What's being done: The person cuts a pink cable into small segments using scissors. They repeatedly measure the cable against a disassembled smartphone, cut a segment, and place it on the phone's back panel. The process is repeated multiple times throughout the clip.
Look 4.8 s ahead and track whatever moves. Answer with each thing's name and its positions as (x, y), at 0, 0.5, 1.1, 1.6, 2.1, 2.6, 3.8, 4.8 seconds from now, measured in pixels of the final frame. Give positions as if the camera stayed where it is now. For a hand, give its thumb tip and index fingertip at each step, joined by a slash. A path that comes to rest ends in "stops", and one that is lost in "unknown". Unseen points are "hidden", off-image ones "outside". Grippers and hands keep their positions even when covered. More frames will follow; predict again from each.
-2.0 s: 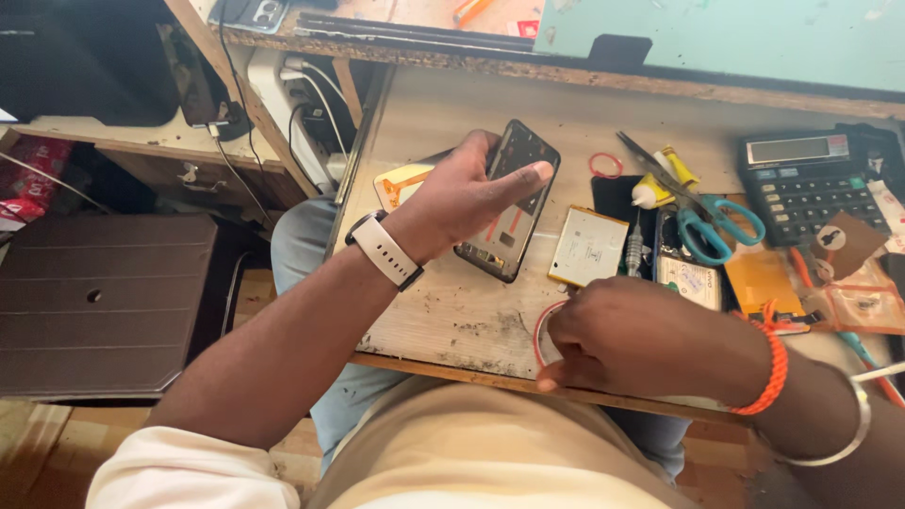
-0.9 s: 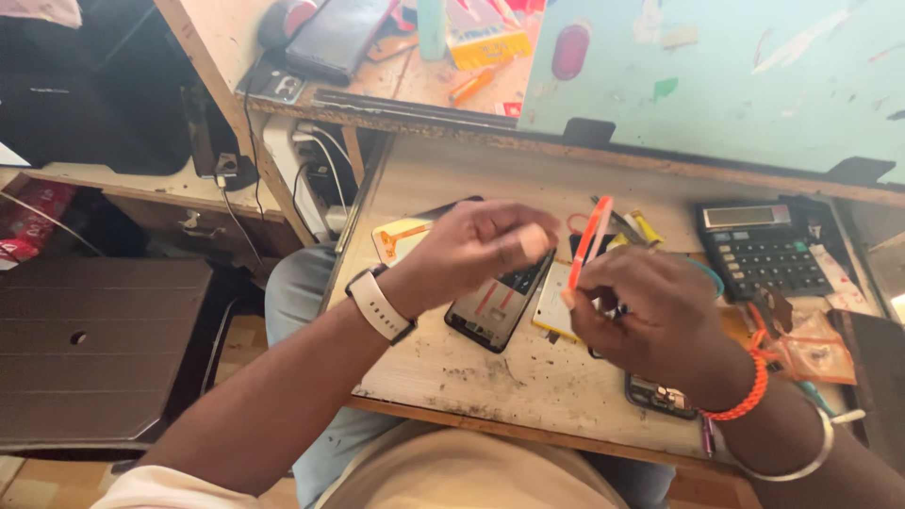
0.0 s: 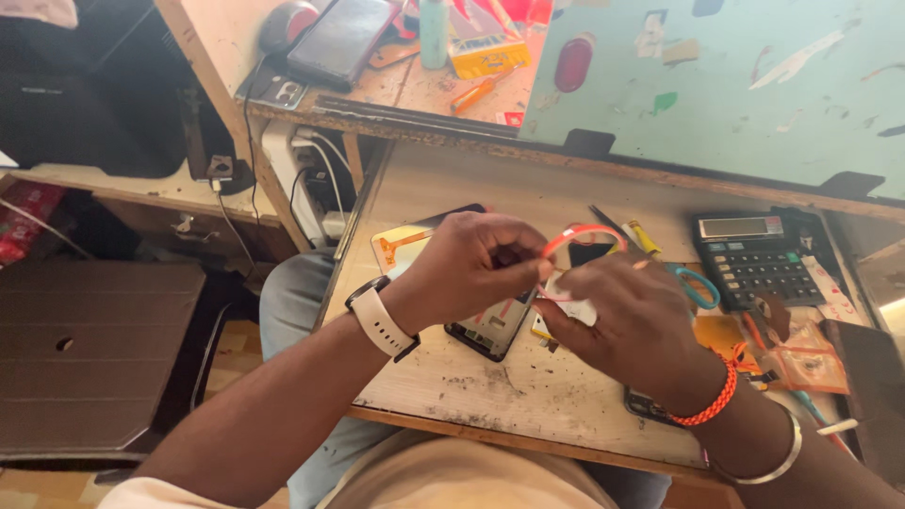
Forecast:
pink cable coil (thin tape ring): (583, 257) (529, 240) (566, 244) (574, 246) (574, 261) (572, 257) (536, 307) (545, 280)
left hand: (545, 269)/(543, 263) (515, 225)/(523, 222) (550, 272)/(558, 220) (543, 271)/(545, 223) (551, 283)/(548, 265) (542, 282)/(518, 257) (530, 252)/(501, 224) (550, 270)/(551, 242)
right hand: (547, 301)/(574, 281) (594, 276)/(570, 252) (538, 295)/(547, 278) (536, 297)/(543, 281) (541, 307)/(553, 296) (537, 300)/(546, 280) (554, 278)/(535, 264) (556, 275)/(547, 264)

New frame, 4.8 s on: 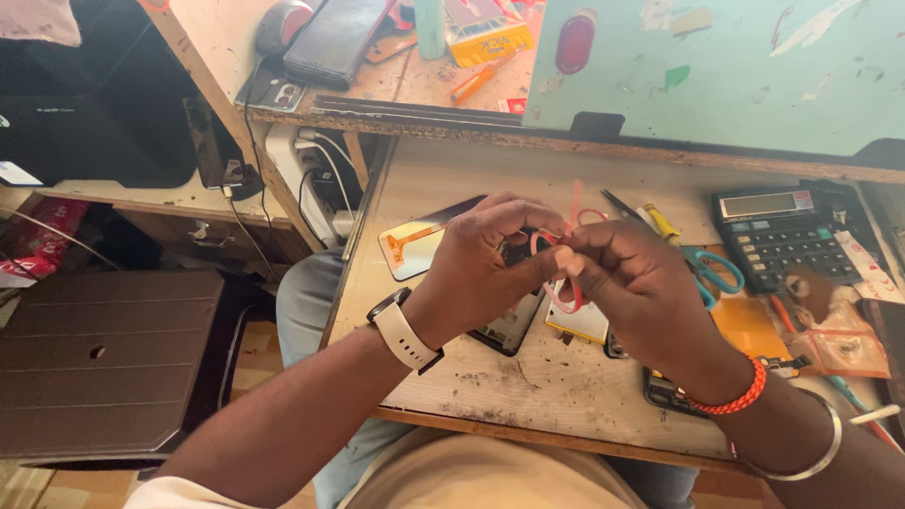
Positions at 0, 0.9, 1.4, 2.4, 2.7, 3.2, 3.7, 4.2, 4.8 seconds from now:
pink cable coil (thin tape ring): (559, 271) (555, 250) (547, 264) (536, 264) (552, 278) (563, 309) stops
blue-handled scissors: (679, 252) (679, 252) (679, 252) (688, 242) (660, 271) (630, 296) (632, 296) (628, 302) (629, 303)
left hand: (563, 261)/(563, 231) (570, 283)/(549, 202) (558, 277)/(534, 195) (553, 284)/(525, 191) (564, 301)/(543, 207) (570, 336)/(571, 235) (573, 345)/(581, 242) stops
right hand: (571, 265)/(561, 254) (563, 298)/(611, 181) (627, 247)/(643, 190) (705, 291)/(701, 222) (694, 354)/(667, 261) (663, 375)/(627, 276) (650, 380)/(635, 292) (647, 387)/(633, 294) (671, 385)/(616, 295)

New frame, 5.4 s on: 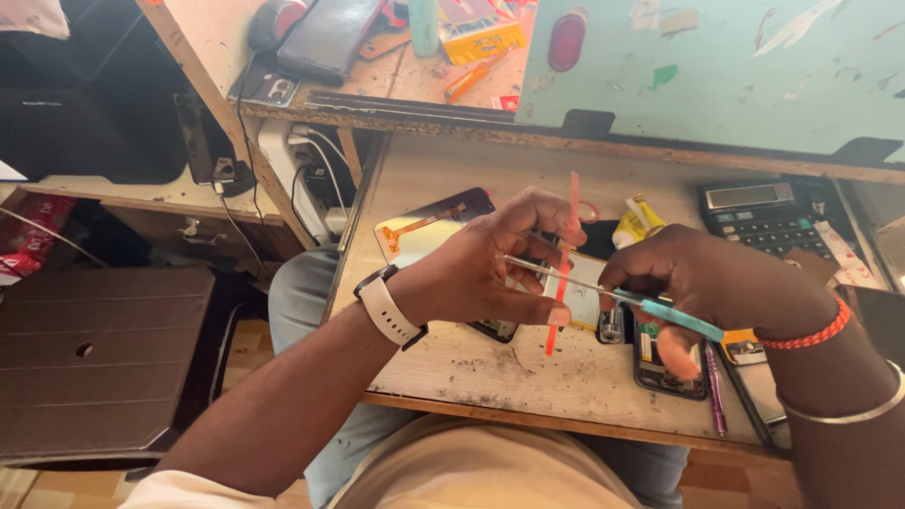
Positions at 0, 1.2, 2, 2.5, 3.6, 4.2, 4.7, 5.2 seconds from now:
pink cable coil (thin tape ring): (557, 303) (552, 298) (547, 297) (538, 299) (498, 299) (514, 305) (507, 317) (502, 313)
blue-handled scissors: (617, 294) (595, 293) (596, 292) (609, 258) (588, 247) (628, 274) (620, 270) (591, 264)
left hand: (558, 322)/(575, 233) (553, 305)/(569, 232) (552, 310)/(571, 225) (540, 253)/(544, 202) (520, 251)/(547, 209) (541, 280)/(573, 206) (532, 281)/(579, 213) (525, 278)/(574, 206)
right hand: (633, 360)/(600, 299) (608, 361)/(592, 309) (607, 350)/(570, 306) (610, 315)/(576, 283) (587, 264)/(571, 269) (695, 393)/(564, 268) (667, 350)/(563, 286) (601, 330)/(573, 304)

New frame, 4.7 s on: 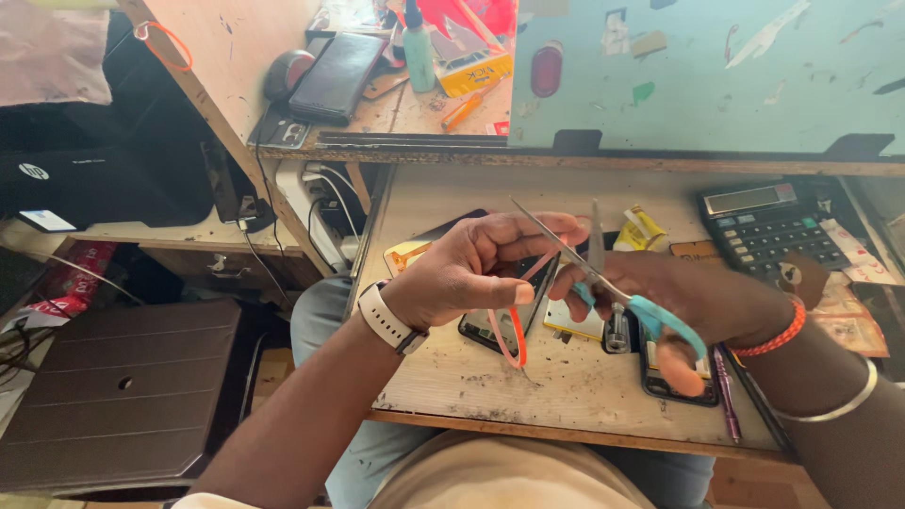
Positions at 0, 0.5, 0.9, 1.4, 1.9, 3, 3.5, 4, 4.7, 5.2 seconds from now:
pink cable coil (thin tape ring): (508, 329) (501, 326) (503, 334) (508, 346) (493, 346) (477, 337) (487, 347) (482, 352) (466, 371) (440, 414)
blue-handled scissors: (602, 281) (584, 276) (589, 283) (579, 290) (606, 270) (625, 281) stops
short pink cable segment: hidden hidden hidden hidden hidden (556, 263) (576, 281) (574, 306) (566, 283) (545, 293)
left hand: (526, 295)/(571, 229) (520, 292)/(566, 222) (524, 300)/(572, 237) (526, 315)/(580, 263) (530, 324)/(575, 266) (496, 327)/(555, 249) (515, 356)/(577, 283) (504, 364)/(581, 305) (512, 364)/(558, 307) (485, 380)/(517, 346)
right hand: (657, 356)/(563, 298) (602, 339)/(576, 316) (594, 328)/(571, 325) (599, 357)/(567, 343) (600, 312)/(578, 314) (632, 265)/(637, 260) (614, 240)/(600, 265) (608, 240)/(582, 263) (587, 254)/(585, 237) (559, 274)/(556, 255)

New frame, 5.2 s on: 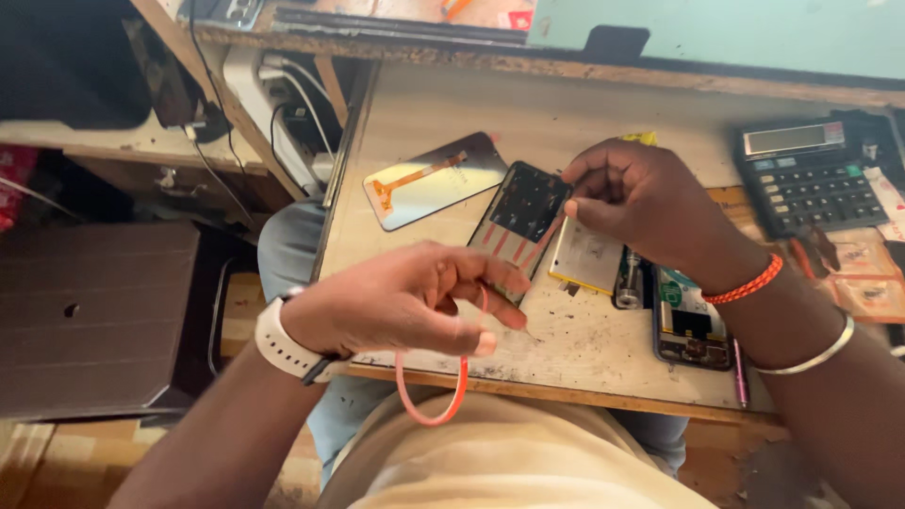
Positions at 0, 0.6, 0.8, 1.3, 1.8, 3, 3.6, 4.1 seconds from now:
pink cable coil (thin tape ring): (431, 379) (434, 357) (460, 335) (442, 332) (438, 335) (477, 329) stops
short pink cable segment: (552, 230) (537, 233) (542, 231) (540, 253) (525, 257) (533, 251) stops
left hand: (489, 342)/(522, 296) (518, 342)/(509, 259) (534, 332)/(513, 271) (504, 333)/(475, 291) (500, 340)/(475, 295) (508, 372)/(501, 309) (504, 382)/(484, 320) (504, 383)/(480, 320)
right hand: (571, 209)/(568, 185) (562, 206)/(566, 167) (560, 210)/(563, 168) (560, 222)/(557, 170) (551, 215)/(542, 184) (544, 219)/(545, 180) stops

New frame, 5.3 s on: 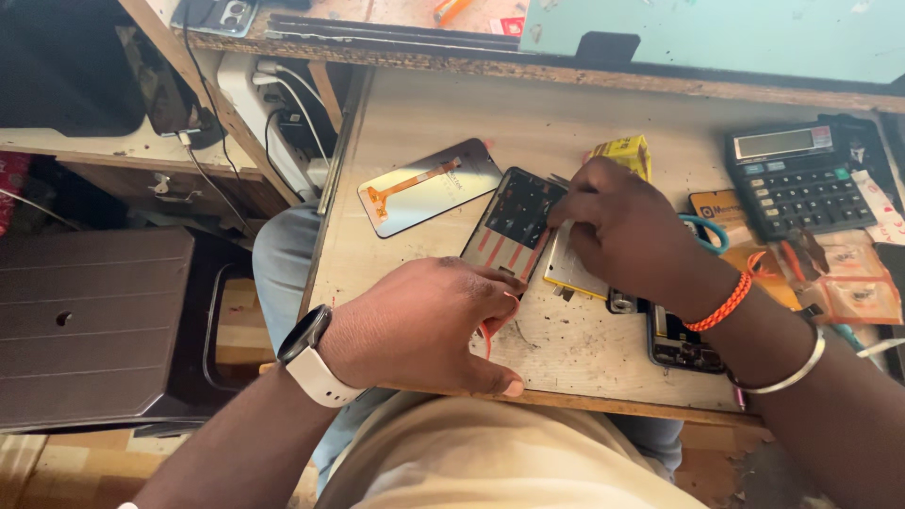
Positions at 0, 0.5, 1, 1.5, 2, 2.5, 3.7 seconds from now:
pink cable coil (thin tape ring): (481, 336) (451, 347) (421, 296) (439, 290) (461, 362) (477, 344) (551, 261)
short pink cable segment: (536, 254) (527, 275) (514, 286) (514, 286) hidden hidden hidden
left hand: (508, 391)/(471, 334) (514, 367)/(469, 322) (475, 263)/(440, 264) (460, 250)/(456, 241) (517, 359)/(517, 341) (548, 342)/(518, 324) (591, 304)/(581, 205)
right hand: (576, 231)/(556, 219) (560, 278)/(532, 270) (536, 307)/(518, 298) (536, 274)/(522, 258) (556, 293)/(508, 241) (571, 282)/(576, 266) (656, 164)/(647, 166)

